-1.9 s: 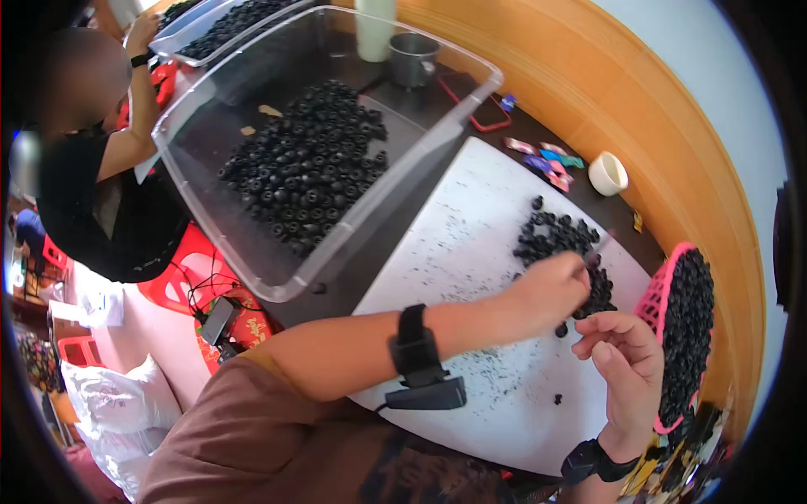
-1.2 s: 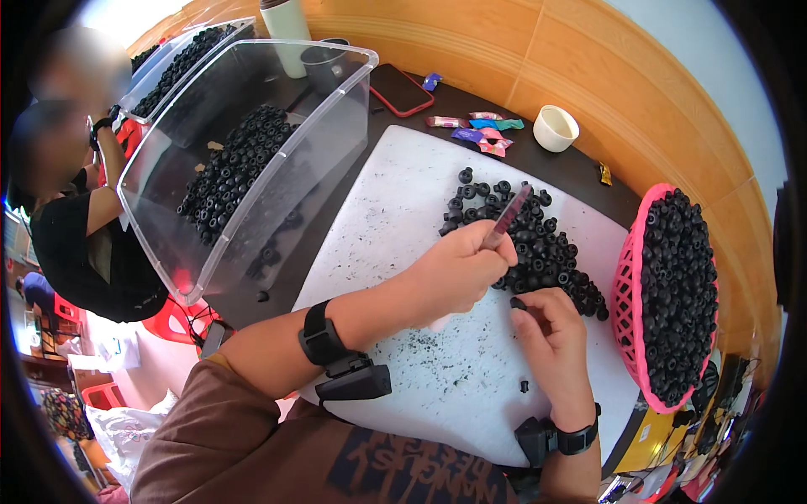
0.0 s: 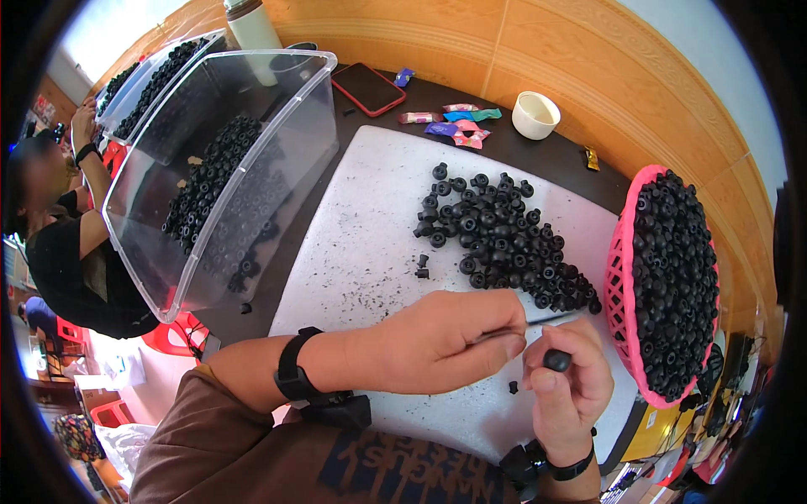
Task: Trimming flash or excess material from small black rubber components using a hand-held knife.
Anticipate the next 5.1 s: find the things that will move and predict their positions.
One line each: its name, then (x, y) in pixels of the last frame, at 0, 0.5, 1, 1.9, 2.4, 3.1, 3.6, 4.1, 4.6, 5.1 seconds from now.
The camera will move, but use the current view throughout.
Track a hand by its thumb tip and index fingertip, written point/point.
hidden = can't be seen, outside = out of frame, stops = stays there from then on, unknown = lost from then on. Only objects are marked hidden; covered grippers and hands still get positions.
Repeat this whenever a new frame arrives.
small knife with pale pink handle: (511, 329) (521, 376) (518, 372) (519, 379) (516, 304) (506, 327) (509, 329) (491, 345) (513, 360) (531, 320)
small black rubber component: (556, 360) (549, 364) (545, 362) (545, 369) (513, 427) (537, 374) (533, 373) (539, 367) (543, 369) (538, 349)
left hand: (510, 352)/(506, 344) (508, 369)/(509, 354) (510, 371)/(511, 349) (511, 377)/(516, 351) (493, 311)/(498, 294) (522, 351)/(529, 336) (525, 360)/(527, 340) (514, 385)/(523, 344) (501, 367)/(529, 340) (521, 330)/(521, 315)
right hand: (527, 377)/(544, 335) (531, 395)/(538, 330) (537, 387)/(551, 353) (541, 386)/(546, 361) (502, 439)/(517, 415) (534, 390)/(539, 367) (532, 388)/(537, 364) (536, 385)/(540, 358) (538, 384)/(547, 355) (531, 363)/(543, 342)

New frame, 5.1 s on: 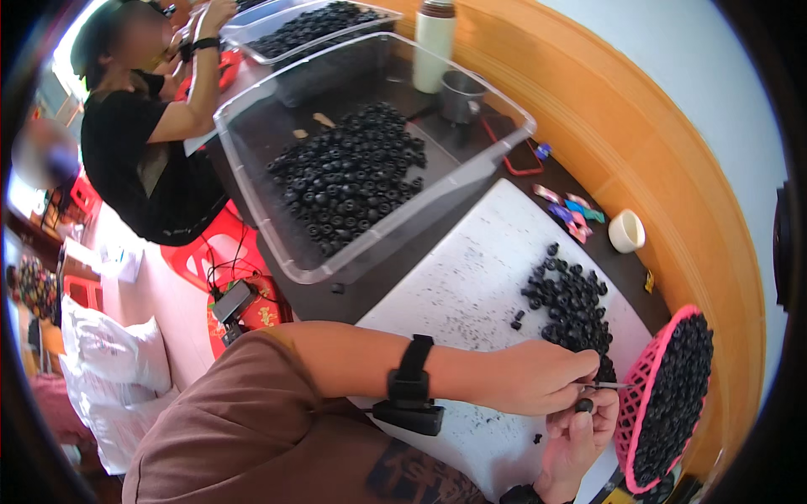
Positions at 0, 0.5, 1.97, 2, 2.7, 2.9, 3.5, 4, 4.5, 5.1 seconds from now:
small knife with pale pink handle: (584, 384) hidden (551, 307) (552, 307) (578, 353) (580, 356) (568, 390) (567, 405) (570, 384) (574, 361)
small black rubber component: (584, 406) (583, 299) hidden hidden hidden hidden hidden hidden hidden hidden
small black rubber component: hidden hidden (564, 348) (565, 348) (583, 389) (585, 394) (590, 399) (591, 402) (591, 404) (570, 465)
left hand: (575, 390)/(577, 379) (582, 353)/(577, 354) (565, 320)/(561, 322) (565, 320)/(562, 323) (582, 380)/(575, 374) (583, 380)/(573, 379) (564, 394)/(570, 382) (560, 401)/(570, 385) unknown
right hand: (579, 414)/(586, 403) (567, 319)/(590, 283) (561, 363)/(569, 345) (563, 363)/(570, 345) (566, 399)/(590, 376) (568, 401)/(592, 382) (569, 410)/(592, 386) (567, 414)/(588, 382) (581, 416)/(596, 399) (569, 452)/(575, 443)

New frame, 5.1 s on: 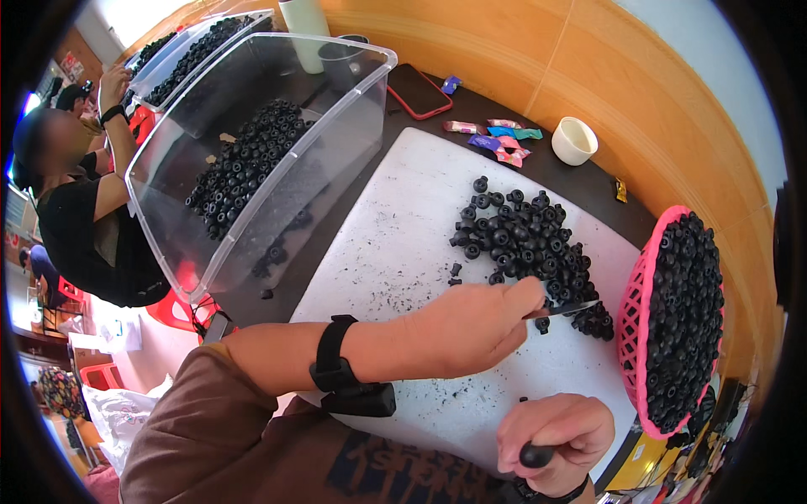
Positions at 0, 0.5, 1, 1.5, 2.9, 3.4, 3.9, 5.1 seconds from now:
small knife with pale pink handle: (536, 314) (534, 328) (542, 348) (542, 388) (525, 349) (542, 324) hidden (507, 247)
small black rubber component: (536, 455) (561, 379) (553, 380) (564, 376) (530, 437) (555, 403) (377, 266) hidden
left hand: (524, 338)/(531, 318) (542, 347)/(531, 353) (544, 372)/(530, 376) (518, 391)/(536, 369) (512, 366)/(519, 350) (538, 344)/(525, 351) (539, 330)/(542, 333) (527, 267)/(521, 280)
right hand: (530, 439)/(542, 424) (552, 395)/(566, 372) (542, 397)/(562, 371) (539, 393)/(579, 371) (506, 435)/(518, 425) (516, 410)/(543, 403) (354, 317)/(413, 209) (542, 334)/(548, 317)

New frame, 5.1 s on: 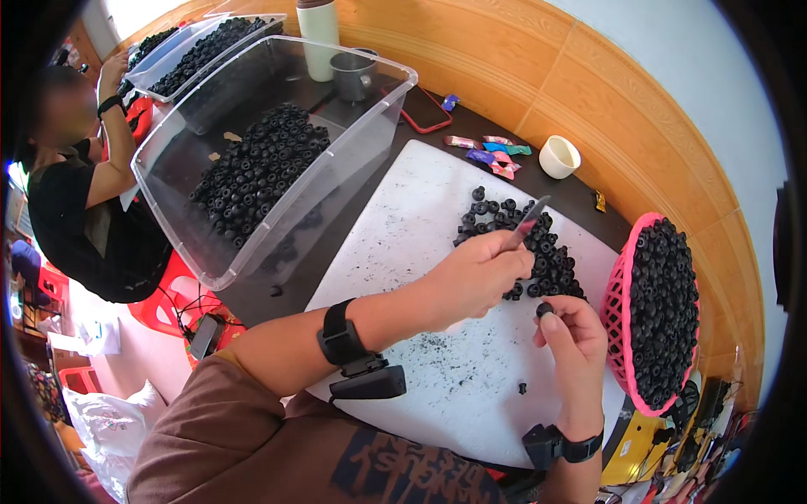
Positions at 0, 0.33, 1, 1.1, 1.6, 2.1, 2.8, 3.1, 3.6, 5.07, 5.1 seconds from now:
small knife with pale pink handle: (511, 243) (532, 300) (530, 308) (532, 309) (533, 318) (533, 333) (536, 352) (535, 360) (534, 365) (538, 326) (532, 326)
small black rubber component: (545, 311) (559, 336) (549, 342) (553, 341) (544, 345) (557, 338) (565, 340) (564, 348) (562, 353) stops
left hand: (529, 260)/(523, 271) (557, 317)/(543, 322) (549, 327)/(540, 331) (549, 328)/(540, 332) (540, 331)/(538, 330) (541, 347)/(547, 333) (527, 352)/(545, 324) (523, 355)/(543, 329) (524, 356)/(544, 330) (542, 344)/(548, 330) (541, 342)/(548, 329)
right hand: (540, 322)/(544, 307) (556, 351)/(571, 331) (539, 359)/(561, 340) (549, 355)/(563, 339) (556, 346)/(548, 330) (564, 339)/(554, 322) (577, 346)/(558, 337) (577, 352)/(560, 344) (576, 353)/(555, 350) (571, 354)/(557, 351) (570, 355)/(556, 352)

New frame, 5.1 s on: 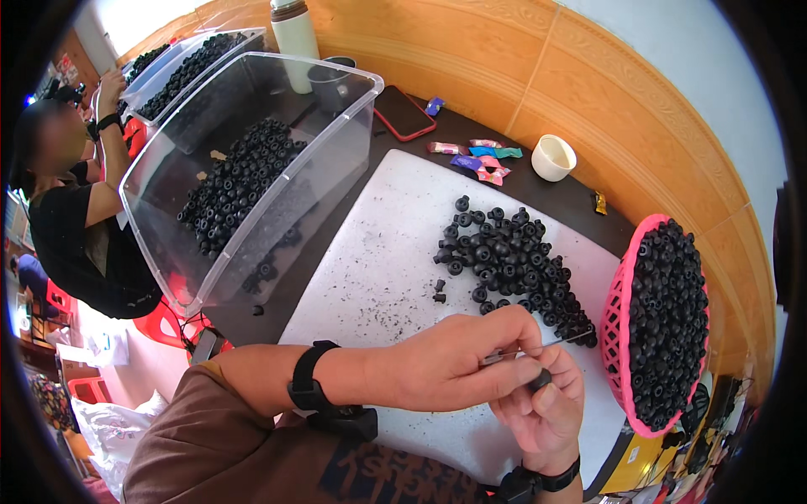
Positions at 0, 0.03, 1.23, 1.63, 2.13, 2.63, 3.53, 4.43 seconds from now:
small knife with pale pink handle: (517, 354) (511, 354) (517, 382) (518, 385) (521, 385) (522, 308) (499, 279) (352, 330)
small black rubber component: (538, 379) (537, 380) (546, 373) (544, 377) (548, 375) (506, 364) hidden hidden
left hand: (521, 374)/(529, 357) (520, 371)/(529, 356) (507, 377)/(525, 353) (508, 378)/(524, 355) (508, 377)/(524, 354) (524, 320)/(524, 315) (522, 280)/(517, 281) (384, 322)/(377, 319)
right hand: (552, 387)/(540, 380) (551, 388)/(538, 381) (554, 383)/(541, 368) (555, 382)/(540, 372) (558, 381)/(542, 373) (514, 376)/(509, 362) (519, 440)/(516, 418) (538, 434)/(535, 428)

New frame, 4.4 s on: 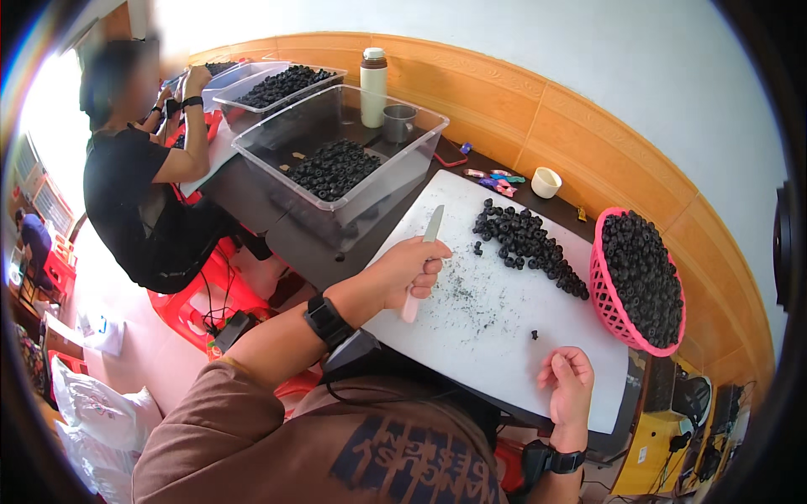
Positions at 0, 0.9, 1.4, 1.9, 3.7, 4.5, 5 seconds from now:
small knife with pale pink handle: (422, 262) (412, 271) (411, 272) (402, 269) (497, 198) (517, 221) (531, 236)
small black rubber component: hidden hidden hidden hidden (520, 266) (537, 263) (550, 260)
left hand: (447, 253)/(441, 254) (430, 259)/(428, 259) (431, 264)/(431, 264) (419, 270)/(423, 271) (514, 187)/(515, 192) (538, 249)/(537, 252) (542, 243)/(542, 254)
right hand: (559, 357)/(555, 354) (568, 349)/(564, 348) (564, 355)/(561, 354) (546, 338)/(546, 338) (522, 272)/(526, 263) (547, 265)/(550, 254) (545, 269)/(553, 256)

